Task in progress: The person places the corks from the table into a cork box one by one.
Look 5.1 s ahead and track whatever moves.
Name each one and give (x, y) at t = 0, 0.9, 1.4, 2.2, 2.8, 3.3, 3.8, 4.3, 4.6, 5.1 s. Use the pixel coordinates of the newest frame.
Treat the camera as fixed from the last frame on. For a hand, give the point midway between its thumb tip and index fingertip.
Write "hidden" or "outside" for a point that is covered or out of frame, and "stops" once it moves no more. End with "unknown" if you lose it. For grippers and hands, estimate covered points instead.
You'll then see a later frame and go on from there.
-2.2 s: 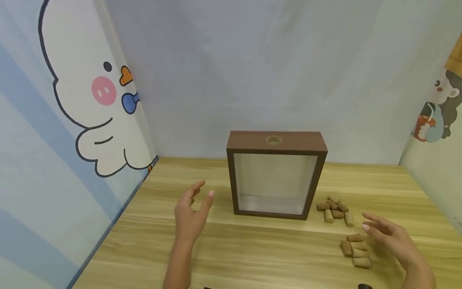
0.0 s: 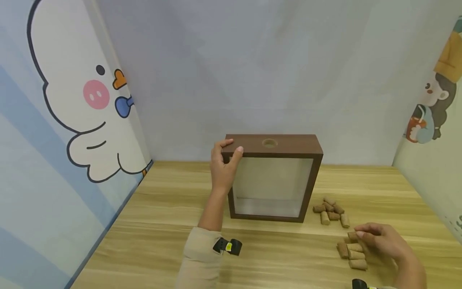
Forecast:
brown cork: (354, 235) (341, 216) (322, 198) (302, 150) (274, 137) (239, 200) stops
right hand: (346, 225) (333, 208) (316, 189) (299, 149) (269, 134) (272, 134) (295, 170) (309, 196) (317, 207) (331, 227)

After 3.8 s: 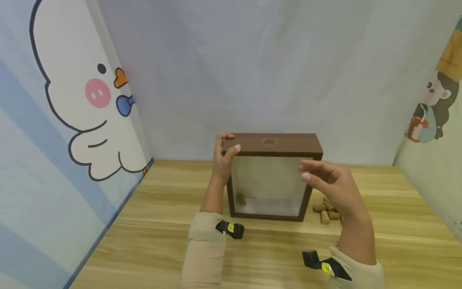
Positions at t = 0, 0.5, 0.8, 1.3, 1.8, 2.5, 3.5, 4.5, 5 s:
brown cork: (342, 248) (342, 248) (342, 248) (342, 248) (342, 248) (342, 245) (322, 195) (277, 134) (272, 136)
right hand: (297, 169) (310, 194) (317, 205) (330, 224) (334, 236) (331, 240) (313, 192) (271, 134) (267, 132)

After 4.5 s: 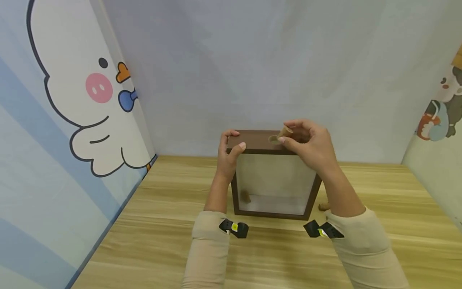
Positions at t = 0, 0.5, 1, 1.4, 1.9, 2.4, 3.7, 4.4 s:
brown cork: (284, 133) (279, 135) (262, 175) (250, 206) stops
tan cork: (360, 246) (360, 246) (360, 246) (360, 246) (360, 246) (360, 246) (349, 222) (320, 183)
right hand: (277, 133) (273, 131) (295, 153) (313, 185) (334, 205) (348, 222) (339, 214) (311, 179)

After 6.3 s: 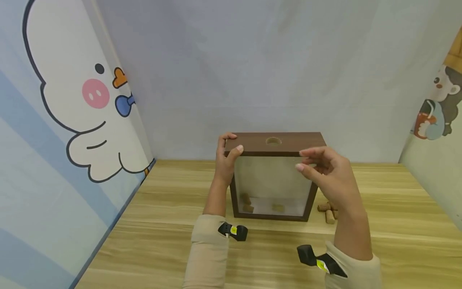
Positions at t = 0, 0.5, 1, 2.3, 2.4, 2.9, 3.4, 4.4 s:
tan cork: (363, 256) (363, 256) (363, 256) (365, 251) (367, 249) (370, 224) (350, 194) (301, 135)
right hand: (294, 159) (326, 198) (348, 225) (356, 246) (357, 242) (355, 214) (339, 186) (293, 137)

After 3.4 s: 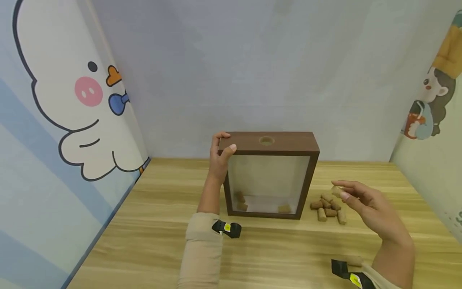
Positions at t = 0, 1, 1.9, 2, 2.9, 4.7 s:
tan cork: (339, 193) (289, 135) (248, 196) stops
right hand: (329, 185) (285, 137) (269, 133) (274, 139) (326, 206) (339, 249)

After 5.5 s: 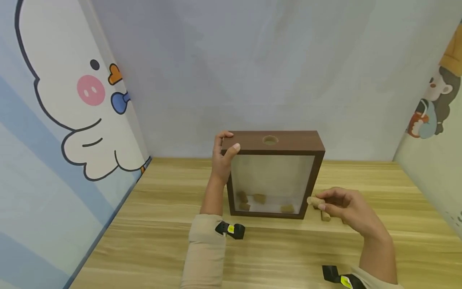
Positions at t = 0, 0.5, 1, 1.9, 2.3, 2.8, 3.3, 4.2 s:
tan cork: (316, 202) (297, 175) (293, 147) (275, 131) (258, 200) stops
right hand: (310, 198) (294, 174) (286, 149) (271, 131) (289, 141) (308, 171) (324, 181) (337, 198)

